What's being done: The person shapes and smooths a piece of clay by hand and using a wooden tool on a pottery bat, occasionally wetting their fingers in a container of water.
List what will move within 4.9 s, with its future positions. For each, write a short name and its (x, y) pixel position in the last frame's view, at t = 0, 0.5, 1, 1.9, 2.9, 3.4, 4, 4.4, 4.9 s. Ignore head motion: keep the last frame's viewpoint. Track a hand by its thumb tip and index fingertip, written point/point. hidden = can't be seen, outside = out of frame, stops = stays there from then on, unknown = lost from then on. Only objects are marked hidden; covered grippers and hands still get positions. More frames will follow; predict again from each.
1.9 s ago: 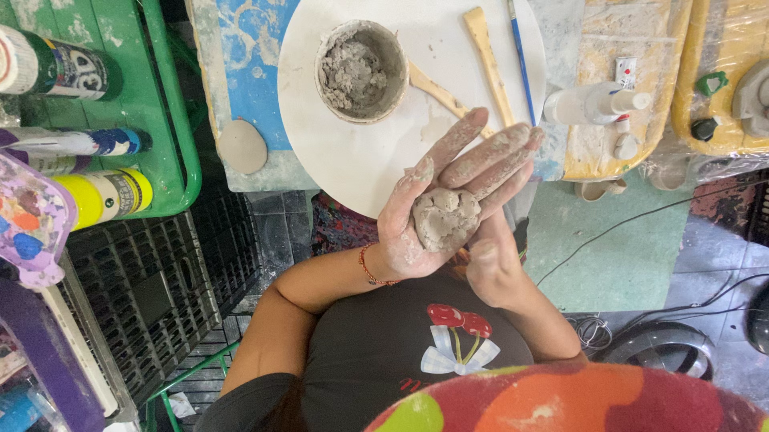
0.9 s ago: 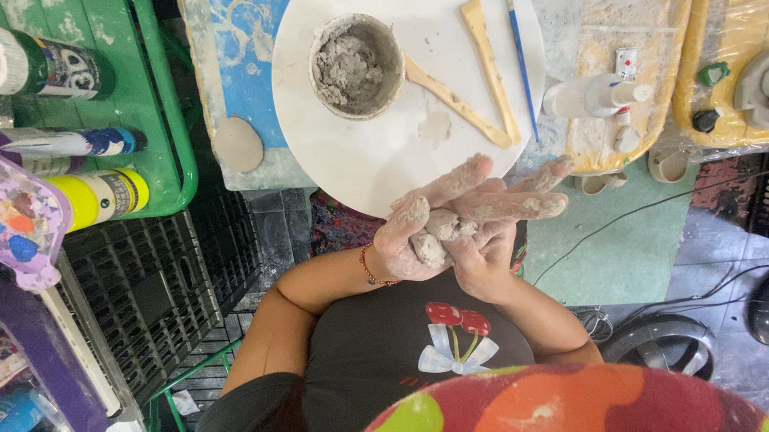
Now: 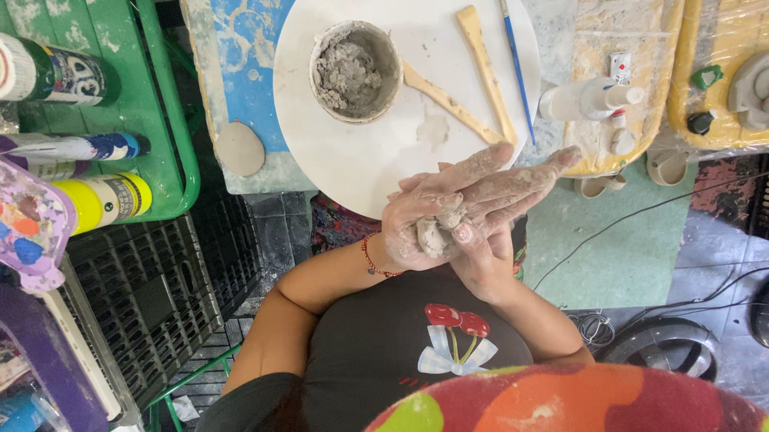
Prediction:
gray clay lump: (439, 230) (436, 237) (462, 228) (444, 234) (445, 226) (446, 231) (443, 225) (443, 232) (444, 241)
left hand: (413, 175)/(442, 127) (446, 220)/(484, 156) (435, 188)/(476, 183) (421, 197)/(483, 189) (427, 182)/(485, 183) (444, 219)/(433, 197) (425, 162)/(475, 192) (434, 180)/(485, 189) (433, 181)/(492, 199)
right hand: (460, 233)/(451, 169) (457, 221)/(453, 188) (461, 230)/(447, 175) (451, 227)/(451, 202) (455, 227)/(454, 194) (454, 224)/(464, 188) (476, 222)/(474, 184) (465, 220)/(472, 189) (474, 221)/(483, 194)

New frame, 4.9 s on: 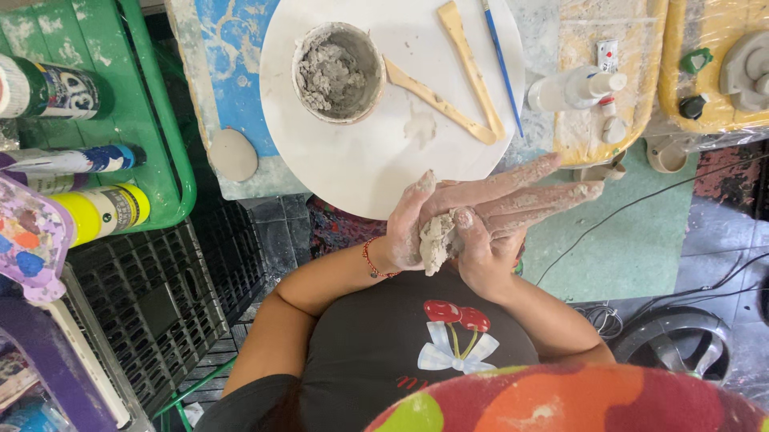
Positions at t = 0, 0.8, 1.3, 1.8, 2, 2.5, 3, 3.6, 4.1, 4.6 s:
gray clay lump: (437, 239) (446, 217) (458, 217) (450, 218) (453, 215) (456, 201) (465, 211) (457, 208) (471, 228) (465, 227)
left hand: (423, 180)/(484, 195) (443, 169)/(500, 157) (440, 166)/(498, 150) (405, 166)/(505, 153) (409, 164)/(499, 131) (420, 140)/(499, 106) (433, 131)/(517, 90) (425, 153)/(493, 118) (434, 134)/(513, 74) (478, 176)/(540, 144)
right hand: (466, 217)/(474, 190) (501, 225)/(461, 170) (467, 232)/(448, 171) (460, 228)/(466, 187) (464, 222)/(472, 185) (467, 209)/(465, 168) (459, 256)/(506, 151) (464, 218)/(485, 162) (492, 191)/(457, 154) (475, 253)/(471, 157)

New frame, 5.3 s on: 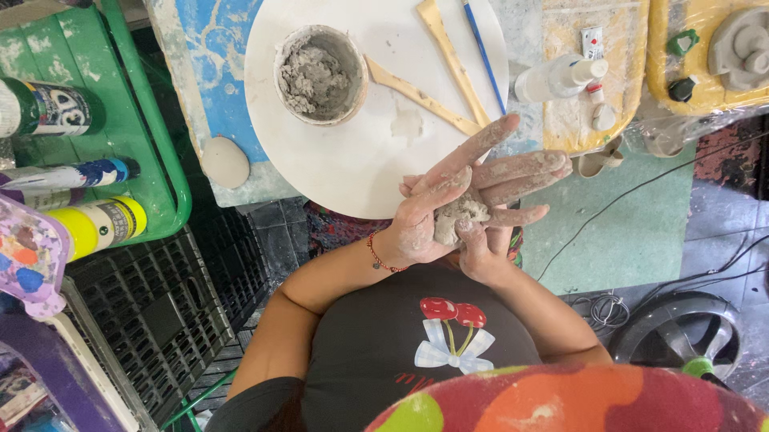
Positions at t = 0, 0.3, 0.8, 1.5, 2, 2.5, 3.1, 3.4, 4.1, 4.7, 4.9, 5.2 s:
gray clay lump: (458, 220) (456, 224) (454, 218) (454, 206) (441, 212) (447, 210) (451, 221) (452, 218) (448, 218) (458, 213) (457, 226) (443, 232)
left hand: (465, 175)/(513, 116) (464, 169)/(513, 110) (459, 164)/(500, 111) (446, 153)/(497, 97) (416, 165)/(473, 161) (394, 161)/(500, 120) (410, 150)/(510, 131) (409, 155)/(509, 131) (388, 159)/(495, 124) (433, 175)/(505, 184) (417, 183)/(494, 220) (372, 185)/(485, 211)
right hand: (463, 219)/(479, 165) (463, 229)/(459, 168) (467, 222)/(456, 174) (466, 217)/(464, 163) (457, 216)/(452, 169) (459, 209)/(456, 177) (465, 226)/(456, 175) (464, 231)/(458, 179) (467, 217)/(466, 177) (464, 239)/(443, 173) (463, 225)/(440, 170) (456, 226)/(450, 184)

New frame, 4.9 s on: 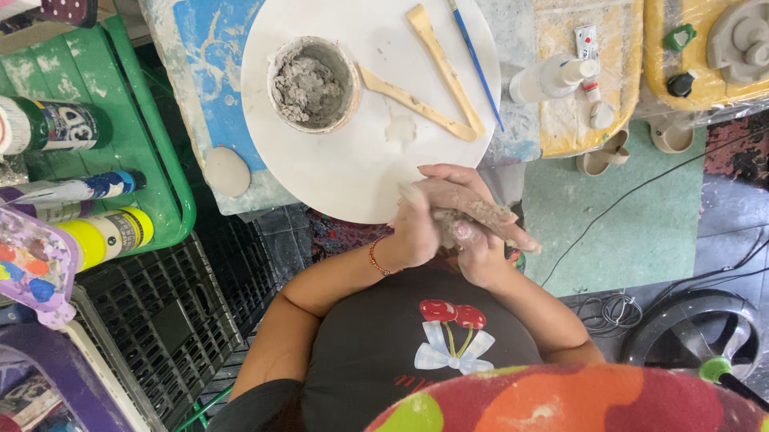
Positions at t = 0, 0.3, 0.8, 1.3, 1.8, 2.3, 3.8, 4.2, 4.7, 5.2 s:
gray clay lump: (452, 226) (440, 232) (440, 224) (440, 225) (427, 217) (415, 206) stops
left hand: (409, 185)/(489, 219) (365, 188)/(479, 210) (373, 161)/(477, 134) (335, 185)/(420, 78) (337, 183)/(412, 79) (332, 165)/(417, 85) (343, 154)/(422, 107) (346, 157)/(424, 113) stops
right hand: (456, 225)/(435, 171) (453, 226)/(447, 184) (457, 219)/(456, 174) (446, 217)/(477, 184) (444, 211)/(454, 195) (438, 199)/(438, 184) (440, 212)/(446, 194) (451, 207)/(455, 200) (439, 217)/(451, 203) (433, 208)/(446, 202)

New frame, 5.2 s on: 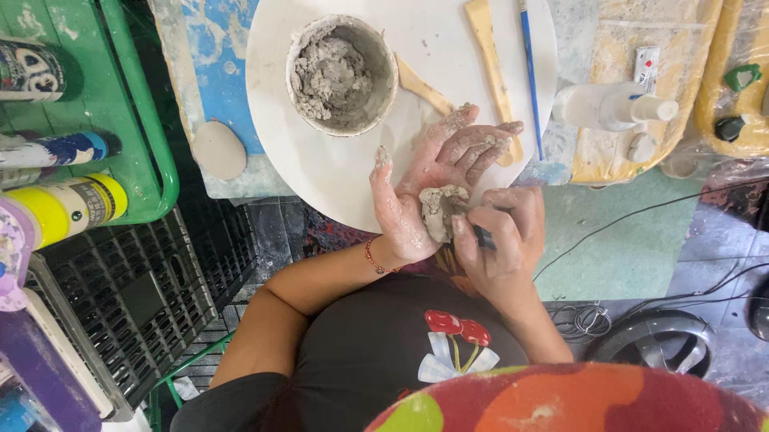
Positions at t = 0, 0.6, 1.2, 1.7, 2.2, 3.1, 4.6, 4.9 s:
left hand: (377, 154)/(472, 117) (377, 155)/(471, 118) (373, 154)/(467, 117) (378, 154)/(472, 120) (375, 153)/(466, 116) (374, 152)/(467, 116) (423, 166)/(467, 153) (428, 156)/(469, 137)
right hand: (456, 216)/(476, 214) (451, 217)/(460, 203) (452, 211)/(493, 195) (447, 202)/(463, 188) (449, 199)/(459, 186) (473, 197)/(471, 186) (458, 226)/(527, 206) (450, 230)/(494, 211)

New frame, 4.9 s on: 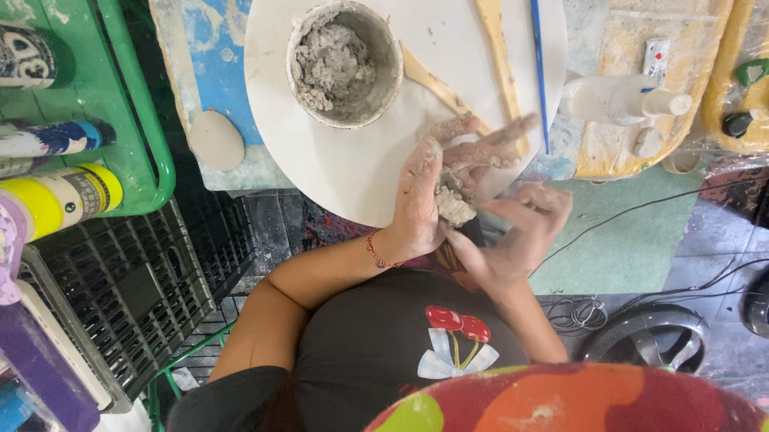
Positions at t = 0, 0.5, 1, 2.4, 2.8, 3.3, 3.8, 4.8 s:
gray clay lump: (452, 202) (452, 202) (460, 207) (453, 201) (453, 201) (447, 204) (440, 206) (504, 194)
left hand: (430, 151)/(471, 131) (438, 145)/(481, 126) (454, 148)/(491, 117) (434, 148)/(478, 109) (432, 144)/(477, 109) (436, 158)/(470, 139) (406, 147)/(439, 184) (450, 159)/(526, 126)
right hand: (451, 226)/(496, 207) (457, 218)/(470, 204) (465, 219)/(478, 196) (476, 229)/(471, 217) (464, 222)/(470, 218) (461, 225)/(490, 196) (454, 223)/(475, 205) (537, 201)/(537, 191)

